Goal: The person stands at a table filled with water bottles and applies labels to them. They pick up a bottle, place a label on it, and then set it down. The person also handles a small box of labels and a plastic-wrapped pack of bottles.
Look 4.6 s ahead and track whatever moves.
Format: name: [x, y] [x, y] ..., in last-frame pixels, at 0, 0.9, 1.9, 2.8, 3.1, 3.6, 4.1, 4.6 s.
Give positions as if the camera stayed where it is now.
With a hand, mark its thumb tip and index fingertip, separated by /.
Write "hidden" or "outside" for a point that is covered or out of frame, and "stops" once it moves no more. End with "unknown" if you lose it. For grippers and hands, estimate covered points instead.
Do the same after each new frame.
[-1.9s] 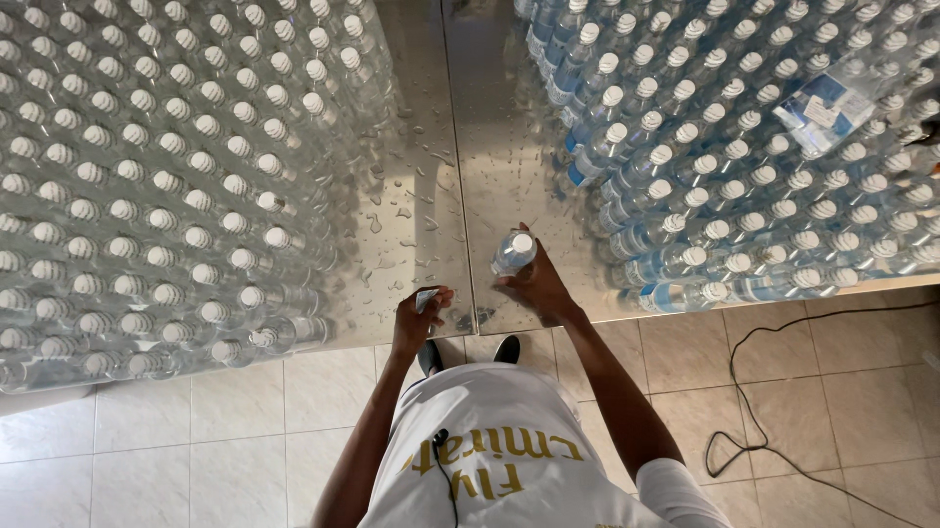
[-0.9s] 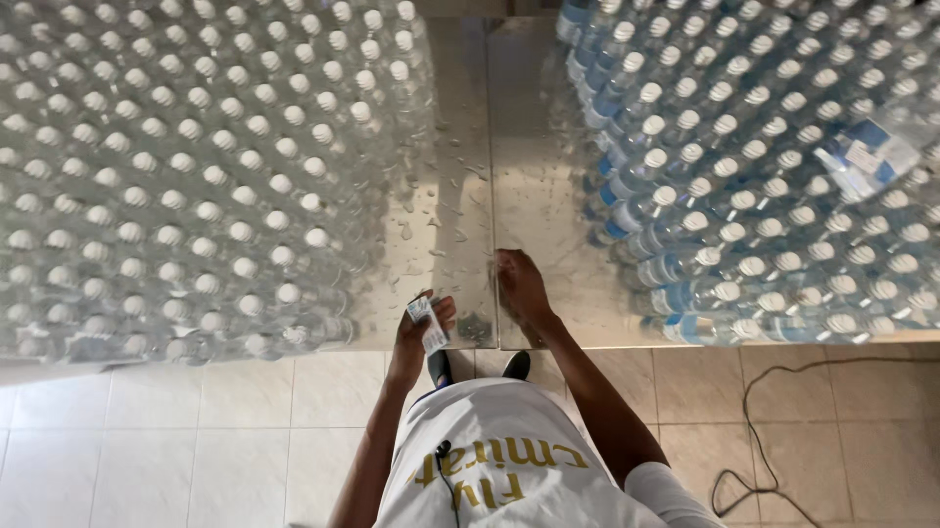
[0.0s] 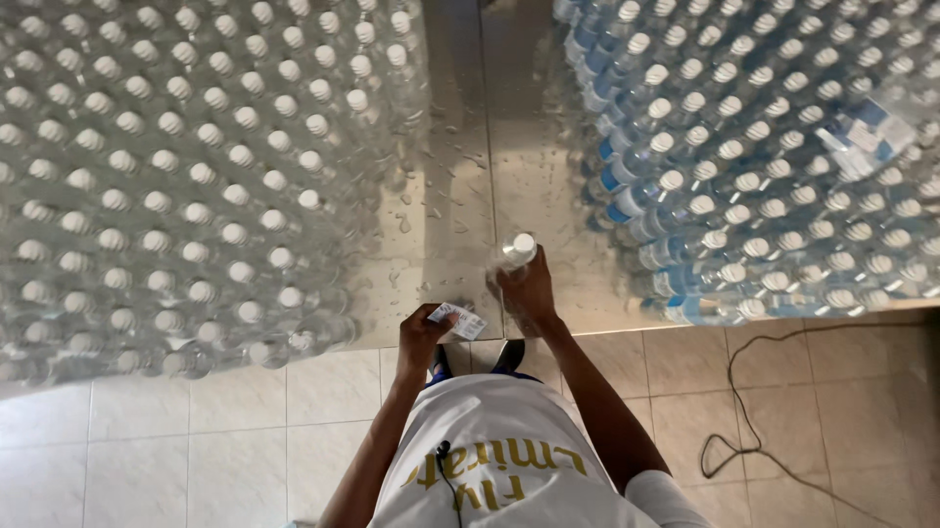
clear water bottle with white cap: [514, 257] [568, 250] [568, 250] [568, 250] [567, 254] [560, 251] [554, 253] [545, 256]
blue and white label sleeve: [458, 320] [522, 296] [565, 240] [567, 246] [561, 250] [559, 254] [555, 259] [545, 267]
left hand: [457, 314]/[451, 307] [526, 302]/[518, 291] [546, 248]/[547, 220] [567, 250]/[564, 251] [558, 261]/[566, 227] [560, 268]/[549, 224] [546, 265]/[530, 230] [527, 271]/[529, 243]
right hand: [495, 268]/[522, 243] [535, 297]/[544, 275] [594, 240]/[586, 223] [593, 252]/[587, 250] [580, 265]/[581, 231] [563, 272]/[575, 221] [554, 277]/[553, 217] [543, 280]/[541, 234]

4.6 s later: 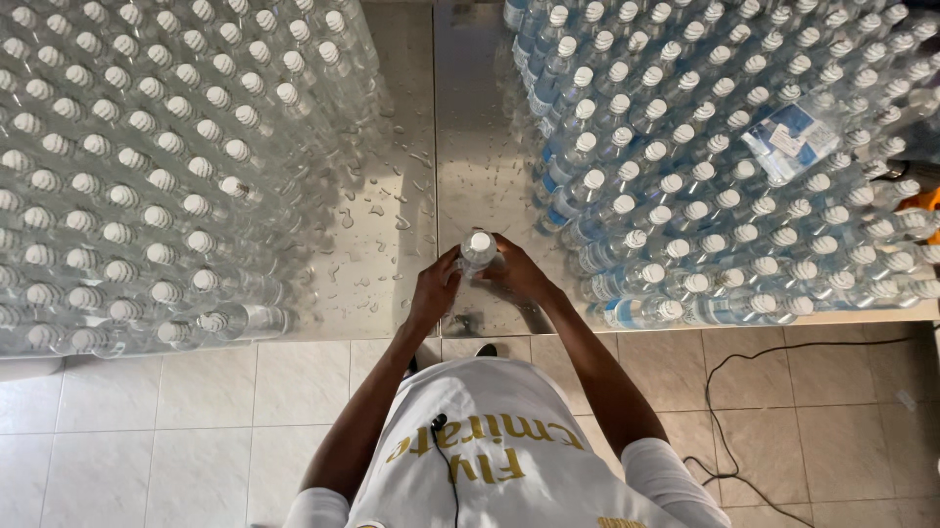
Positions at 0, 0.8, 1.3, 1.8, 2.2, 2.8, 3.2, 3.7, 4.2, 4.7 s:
clear water bottle with white cap: [477, 255] [475, 256] [481, 253] [542, 243] [575, 229] stops
blue and white label sleeve: [476, 265] [474, 267] [480, 265] [538, 251] [565, 239] hidden hidden hidden hidden [559, 238]
clear plastic bag of labels: [792, 139] [792, 139] [792, 139] [792, 139] [792, 139] [792, 139] [788, 145] [791, 146] [516, 329] [401, 484]
left hand: [459, 269]/[461, 241] [457, 273]/[460, 247] [486, 251]/[478, 220] [452, 280]/[440, 242] [422, 311]/[420, 280] [490, 297]/[496, 270] [555, 296]/[556, 264] [637, 281]/[628, 251] [498, 349]/[501, 321] [382, 499]/[393, 467]
right hand: [472, 278]/[473, 232] [467, 279]/[475, 237] [472, 272]/[488, 224] [522, 248]/[565, 228] [556, 228]/[606, 229] [806, 204]/[827, 196] [799, 156]/[851, 155] [790, 184]/[807, 165] [631, 366]/[653, 332] [449, 478]/[462, 418]

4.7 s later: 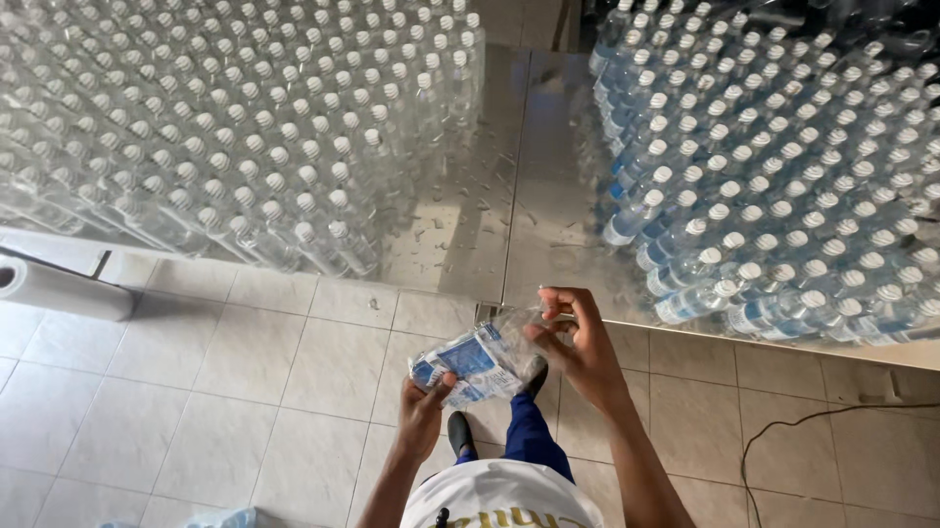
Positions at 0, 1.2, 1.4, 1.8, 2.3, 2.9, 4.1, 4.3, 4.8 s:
clear plastic bag of labels: [473, 362] [510, 270] [498, 251] [478, 231] [570, 218] [547, 214] [529, 229] [538, 226] [619, 247]
left hand: [452, 376]/[460, 362] [494, 271]/[499, 267] [484, 259]/[486, 256] [469, 232]/[470, 228] [566, 214]/[564, 216] [532, 208]/[535, 208] [514, 220]/[522, 222] [524, 219]/[530, 221] [601, 239]/[600, 240]
right hand: [530, 332]/[542, 296] [540, 261]/[539, 241] [516, 243]/[517, 230] [495, 224]/[497, 208] [608, 221]/[616, 208] [590, 208]/[584, 207] [558, 233]/[579, 212] [567, 233]/[587, 220] [656, 252]/[665, 232]

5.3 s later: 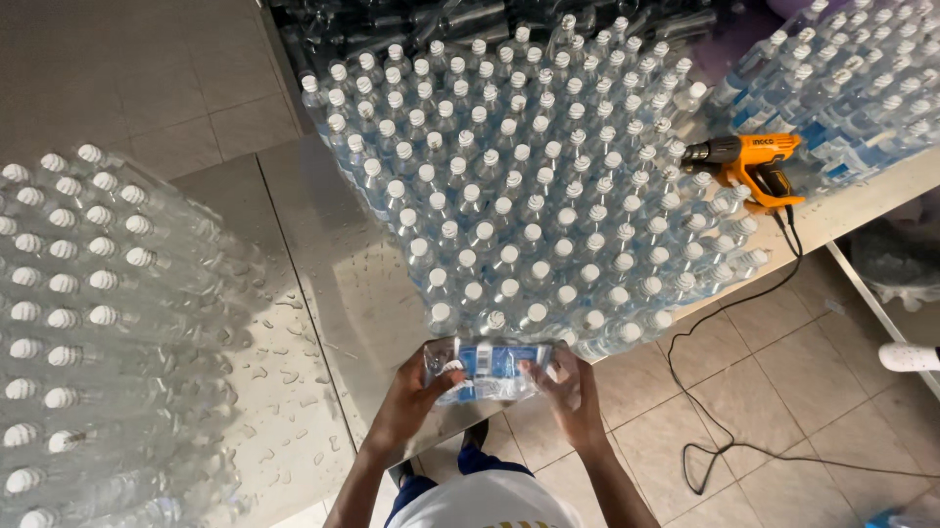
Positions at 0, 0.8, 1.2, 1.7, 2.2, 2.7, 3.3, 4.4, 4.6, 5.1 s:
clear plastic bag of labels: [492, 370] [513, 233] stops
stack of blue and white labels: [502, 361] [674, 358] [595, 361] outside outside outside outside outside outside outside
left hand: [462, 370]/[463, 344] [494, 223]/[476, 205] [506, 310]/[485, 268] outside outside outside outside outside outside outside
right hand: [528, 365]/[528, 369] [696, 378]/[681, 368] [614, 383]/[606, 370] outside outside outside outside outside outside outside

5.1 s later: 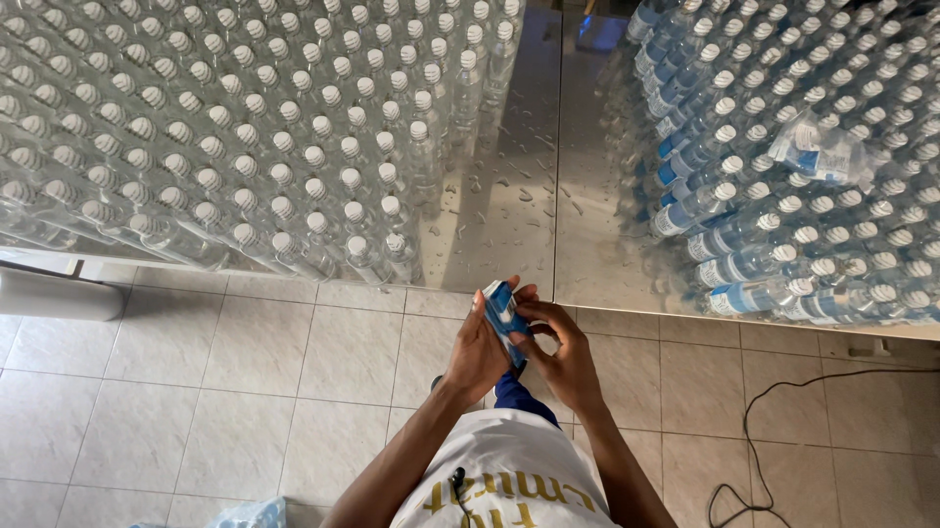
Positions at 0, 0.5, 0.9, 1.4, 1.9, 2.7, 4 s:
left hand: [478, 294]/[517, 277] [492, 304]/[522, 278] [497, 310]/[527, 277] [504, 316]/[531, 278] [491, 304]/[526, 277] [496, 337]/[501, 313] [487, 296]/[517, 274]
right hand: [510, 333]/[516, 307] [523, 343]/[525, 313] [532, 345]/[530, 317] [528, 349]/[531, 321] [523, 345]/[528, 317] [536, 321]/[537, 335] [629, 302]/[605, 318]

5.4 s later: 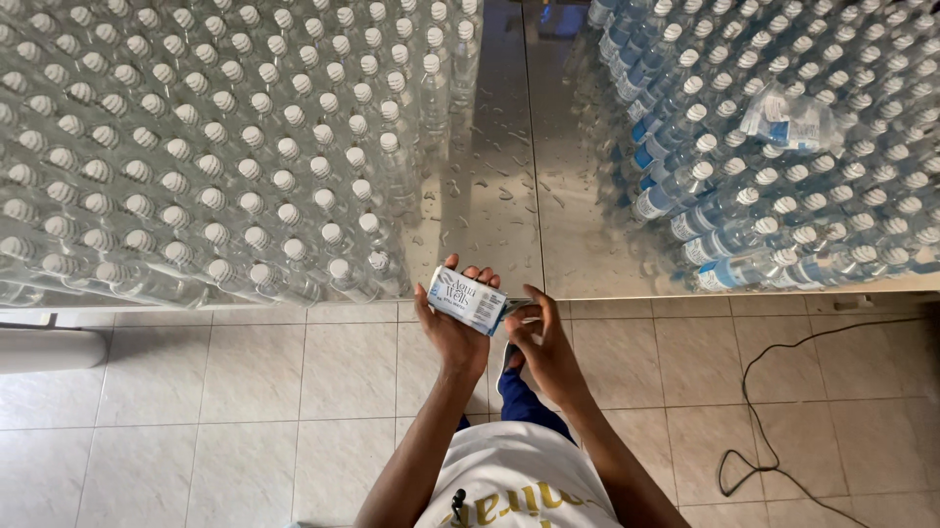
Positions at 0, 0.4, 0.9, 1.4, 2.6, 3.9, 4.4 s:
stack of blue and white labels: [468, 301] [466, 312] [454, 363] [469, 291] [489, 205] [488, 219] [510, 195]
clear water bottle with white cap: hidden hidden hidden hidden [521, 181] [535, 157] [535, 157]
blue and white label sleeve: hidden hidden hidden hidden hidden [523, 190] [537, 170]
left hand: [415, 285]/[455, 257] [421, 296]/[459, 269] [382, 438]/[438, 324] [468, 284]/[474, 266] [489, 191]/[491, 186] [500, 192]/[508, 194] [534, 183]/[534, 183]
right hand: [508, 321]/[525, 290] [480, 319]/[481, 305] [479, 358]/[467, 350] [483, 287]/[475, 275] [513, 188]/[528, 162] [549, 174]/[546, 160] [552, 156]/[534, 143]

